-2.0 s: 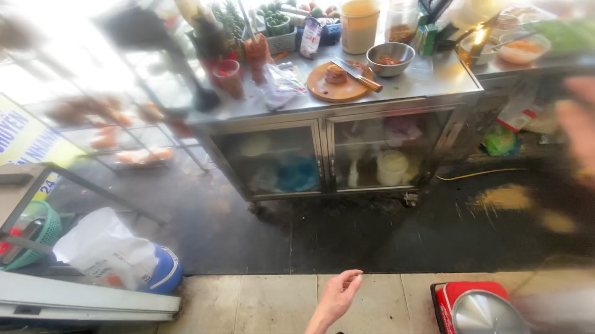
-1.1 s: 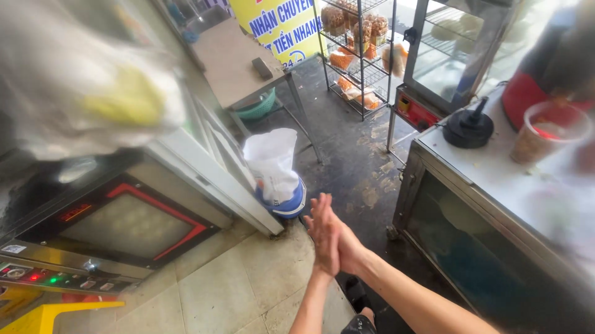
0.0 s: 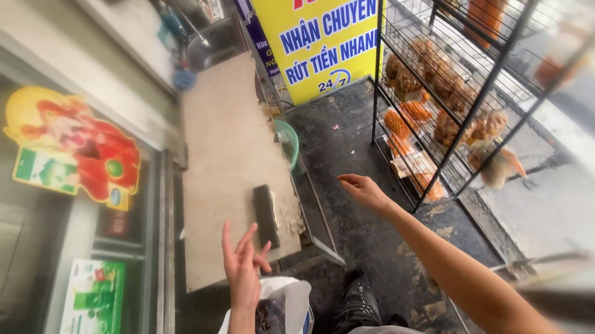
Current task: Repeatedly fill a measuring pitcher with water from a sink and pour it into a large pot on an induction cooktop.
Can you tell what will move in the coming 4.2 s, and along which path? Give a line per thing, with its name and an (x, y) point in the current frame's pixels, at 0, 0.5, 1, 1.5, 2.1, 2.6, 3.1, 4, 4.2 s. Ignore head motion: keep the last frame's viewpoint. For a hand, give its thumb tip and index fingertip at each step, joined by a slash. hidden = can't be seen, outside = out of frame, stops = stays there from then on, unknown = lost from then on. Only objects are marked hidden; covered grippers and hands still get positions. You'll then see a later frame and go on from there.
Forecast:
translucent plastic measuring pitcher: hidden hidden (284, 114) (288, 110) outside outside outside (198, 10) (196, 7)
left hand: (249, 242)/(228, 222) (250, 78)/(230, 69) (247, 56)/(231, 51) (243, 42)/(226, 41) (227, 53)/(215, 50) outside (197, 7)/(199, 15) (205, 18)/(199, 31) (204, 15)/(197, 28)
right hand: (343, 185)/(339, 179) (320, 86)/(318, 88) (303, 115)/(304, 119) (282, 126)/(284, 125) outside outside outside outside outside

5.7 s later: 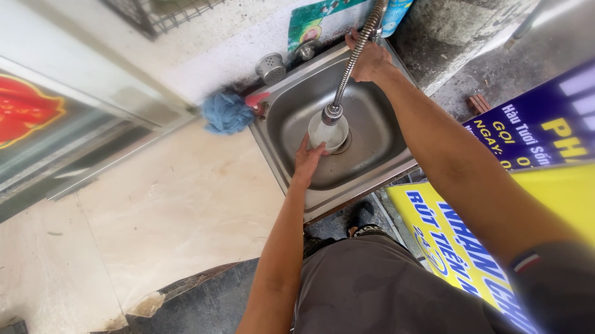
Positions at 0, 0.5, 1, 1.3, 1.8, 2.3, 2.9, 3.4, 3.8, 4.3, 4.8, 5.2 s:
right hand: (352, 69)/(348, 34) (356, 74)/(348, 35) (354, 69)/(351, 34) (353, 64)/(351, 33) (365, 55)/(354, 34) (355, 47)/(351, 30) (358, 47)/(352, 30) (358, 48)/(351, 32) (361, 49)/(351, 30) (361, 50)/(352, 27) (352, 109)/(356, 107) (322, 136)/(324, 146)

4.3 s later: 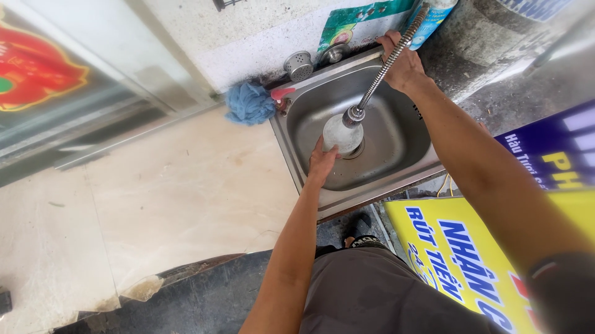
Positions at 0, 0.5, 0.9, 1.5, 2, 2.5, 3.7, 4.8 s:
translucent plastic measuring pitcher: (342, 135) (337, 130) (342, 132) (349, 136) (350, 136) (351, 135) (337, 139) (298, 129)
chrome faucet handle: hidden (381, 48) (381, 48) (403, 46) (422, 44) hidden (400, 55) hidden
left hand: (337, 147)/(323, 133) (333, 141)/(315, 130) (333, 142)/(320, 133) (341, 148)/(327, 138) (342, 146)/(329, 136) (343, 146)/(328, 137) (296, 213)/(291, 200) outside
right hand: (387, 60)/(381, 38) (369, 117)/(373, 115) (337, 141)/(337, 151) (396, 76)/(408, 40) (396, 71)/(405, 28) (405, 65)/(396, 33) (337, 152)/(335, 155) (319, 131)/(317, 131)

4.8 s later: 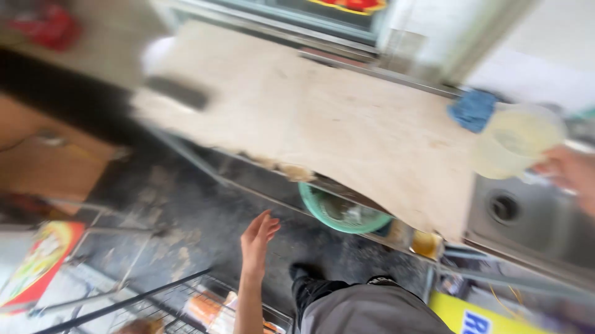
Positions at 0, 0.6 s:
translucent plastic measuring pitcher: (516, 141) (230, 57)
left hand: (266, 219)/(270, 212) (94, 198)/(106, 192)
right hand: (539, 152)/(528, 154) (252, 47)/(254, 57)

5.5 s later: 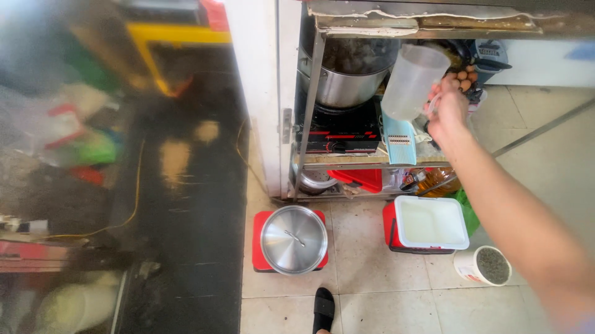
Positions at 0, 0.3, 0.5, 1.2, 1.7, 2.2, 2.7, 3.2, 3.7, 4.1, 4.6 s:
translucent plastic measuring pitcher: (414, 82) (440, 224) outside hidden hidden hidden hidden hidden hidden hidden hidden
right hand: (447, 77)/(439, 84) (491, 234)/(478, 240) outside unknown

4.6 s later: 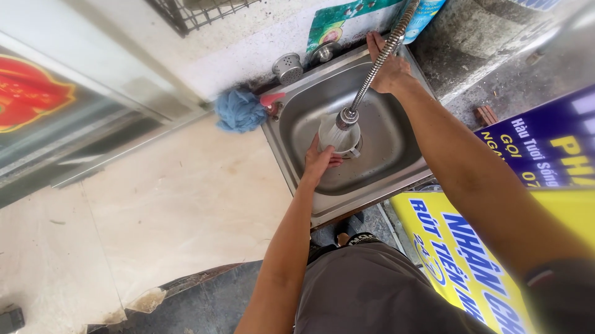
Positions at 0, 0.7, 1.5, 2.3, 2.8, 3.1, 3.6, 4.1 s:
right hand: (373, 80)/(372, 30) (375, 79)/(372, 26) (374, 79)/(375, 26) (372, 79)/(373, 25) (372, 78)/(374, 26) (370, 78)/(373, 24) (371, 74)/(372, 25) (375, 54)/(369, 26)

